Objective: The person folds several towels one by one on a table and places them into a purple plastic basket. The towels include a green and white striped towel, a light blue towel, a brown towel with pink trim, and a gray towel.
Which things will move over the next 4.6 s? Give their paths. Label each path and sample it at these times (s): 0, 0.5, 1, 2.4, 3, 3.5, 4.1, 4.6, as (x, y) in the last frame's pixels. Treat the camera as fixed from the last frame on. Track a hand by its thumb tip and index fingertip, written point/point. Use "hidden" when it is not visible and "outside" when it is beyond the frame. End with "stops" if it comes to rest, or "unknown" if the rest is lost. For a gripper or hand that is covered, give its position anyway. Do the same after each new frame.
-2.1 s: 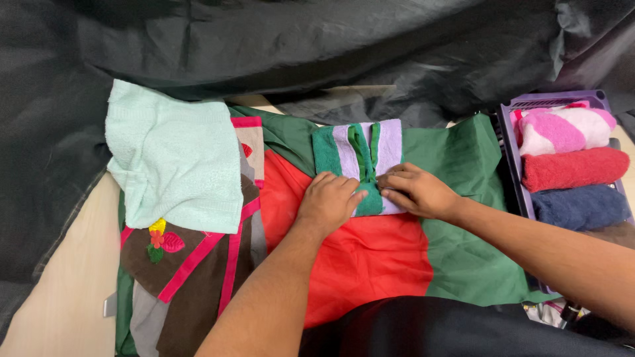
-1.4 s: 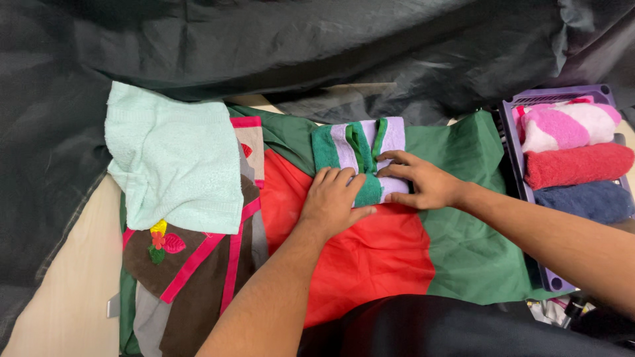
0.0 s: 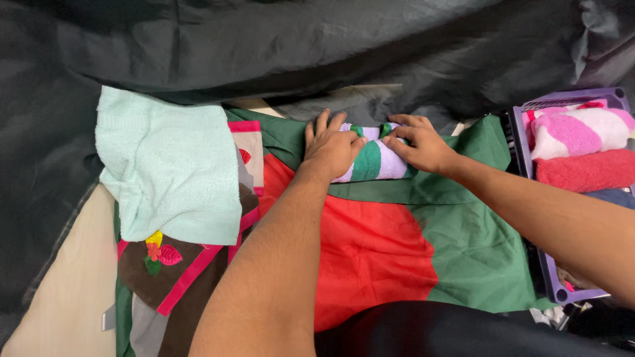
green and white striped towel: (367, 158) (368, 156) (374, 179) (386, 213) (410, 200) (506, 171) (615, 126) outside
left hand: (366, 139)/(360, 138) (355, 131)/(343, 127) (371, 179)/(354, 155) (364, 225)/(342, 212) (398, 223)/(366, 190) (492, 196)/(464, 168) (580, 145)/(547, 124) (616, 128)/(585, 110)
right hand: (388, 144)/(389, 141) (385, 140)/(389, 114) (394, 182)/(402, 162) (422, 217)/(417, 206) (462, 191)/(446, 182) (577, 163)/(535, 151) outside outside

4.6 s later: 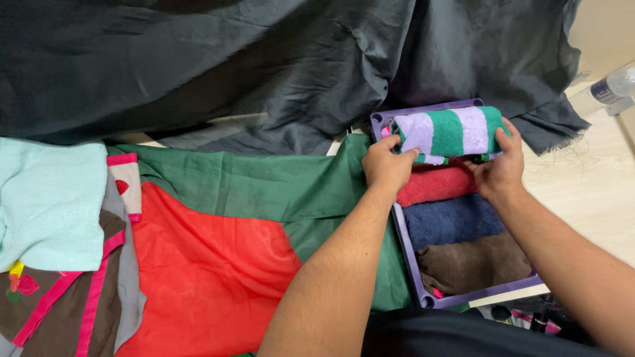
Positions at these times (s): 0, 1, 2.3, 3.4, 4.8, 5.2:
green and white striped towel: (449, 133) (434, 141) (439, 159) (442, 141) (455, 140) (444, 163)
left hand: (417, 151)/(399, 138) (414, 159)/(390, 135) (433, 177)/(392, 135) (420, 149)/(386, 137) (415, 149)/(428, 129) (432, 169)/(421, 151)
right hand: (500, 129)/(498, 116) (476, 140)/(479, 109) (475, 166)/(494, 122) (466, 152)/(489, 138) (480, 143)/(499, 119) (503, 153)/(488, 145)

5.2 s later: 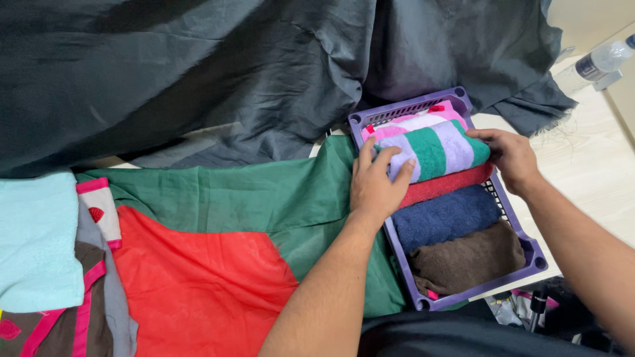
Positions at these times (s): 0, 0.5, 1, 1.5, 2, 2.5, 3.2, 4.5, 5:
light blue towel: (38, 243) (38, 243) (38, 243) (38, 243) (38, 243) (38, 243) (41, 241) (133, 232) (202, 257)
left hand: (411, 165)/(398, 147) (416, 173)/(401, 151) (431, 179)/(402, 141) (353, 195)/(329, 175) (282, 238)/(271, 225) (171, 284)/(162, 274) (85, 284)/(80, 284) (60, 290)/(32, 288) (117, 303)/(117, 284)
right hand: (486, 140)/(470, 131) (465, 137)/(464, 133) (476, 136)/(484, 115) (405, 167)/(407, 145) (319, 218)/(317, 197) (199, 272)/(197, 253) (120, 315)/(122, 295) (135, 228)/(127, 222) (226, 214)/(223, 205)

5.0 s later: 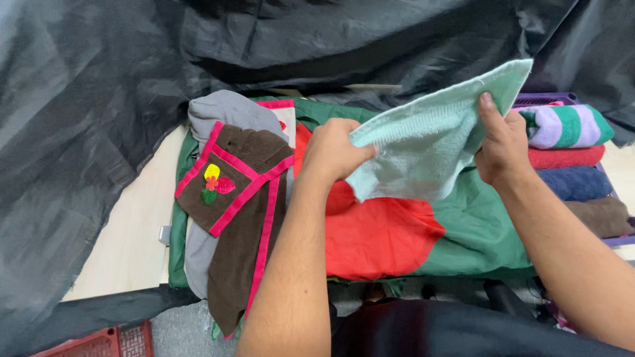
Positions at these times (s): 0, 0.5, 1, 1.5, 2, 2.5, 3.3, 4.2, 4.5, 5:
light blue towel: (427, 141) (425, 107) (426, 155) (397, 176) (392, 176) (389, 171) (392, 172) (398, 174) (394, 176) (386, 172)
left hand: (377, 149)/(367, 140) (364, 77)/(365, 70) (382, 174)/(385, 166) (357, 214)/(353, 207) (343, 170)/(335, 167) (336, 157)/(326, 153) (361, 172)/(350, 164) (375, 120)/(370, 100) (371, 162)/(366, 151) (391, 207)/(376, 209)
right hand: (486, 97)/(471, 97) (497, 95)/(494, 82) (508, 159)/(503, 161) (470, 193)/(462, 189) (452, 153)/(451, 152) (440, 148)/(440, 145) (428, 169)/(434, 165) (431, 204)/(430, 206) (421, 212)/(412, 221) (426, 207)/(413, 213)

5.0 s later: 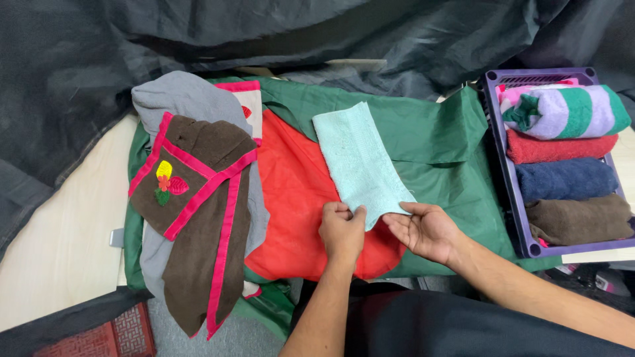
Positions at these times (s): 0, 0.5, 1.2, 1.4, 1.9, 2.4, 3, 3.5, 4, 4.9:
light blue towel: (361, 164) (355, 175) (354, 172) (351, 171) (353, 169) (352, 169) (354, 162) (355, 159) stops
left hand: (362, 207)/(346, 207) (340, 233)/(342, 220) (343, 223)/(336, 223) (340, 217)/(332, 219) (343, 227)/(346, 221) (338, 224)/(341, 219) (337, 214)/(338, 204) (345, 214)/(346, 207) (342, 213)/(339, 202) (341, 201)/(337, 191)
right hand: (403, 204)/(389, 211) (395, 226)/(391, 216) (386, 217)/(390, 215) (380, 237)/(383, 215) (381, 214)/(380, 208) (387, 223)/(378, 212) (386, 204)/(378, 200) (389, 208)/(381, 203) (384, 205)/(378, 194) (388, 194)/(379, 186)

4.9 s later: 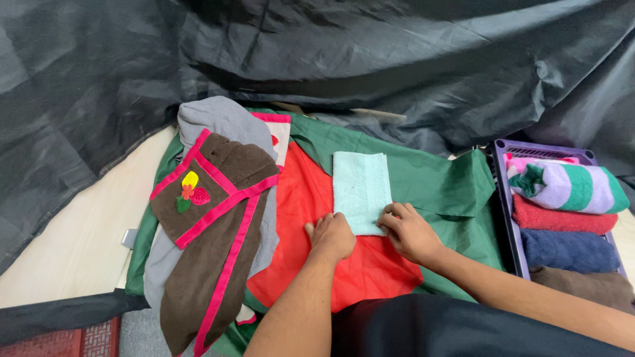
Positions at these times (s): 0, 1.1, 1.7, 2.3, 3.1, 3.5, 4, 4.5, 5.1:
left hand: (343, 234)/(339, 224) (339, 230)/(338, 218) (335, 230)/(342, 215) (337, 225)/(336, 212) (337, 220)/(342, 210) (343, 214)/(341, 203) (338, 209)/(336, 202) (337, 209)/(335, 199) (339, 195)/(340, 190)
right hand: (388, 233)/(380, 225) (375, 232)/(374, 216) (378, 218)/(373, 210) (380, 227)/(376, 213) (381, 219)/(376, 210) (381, 217)/(375, 201) (383, 208)/(374, 194) (380, 213)/(376, 198) (380, 200)/(377, 190)

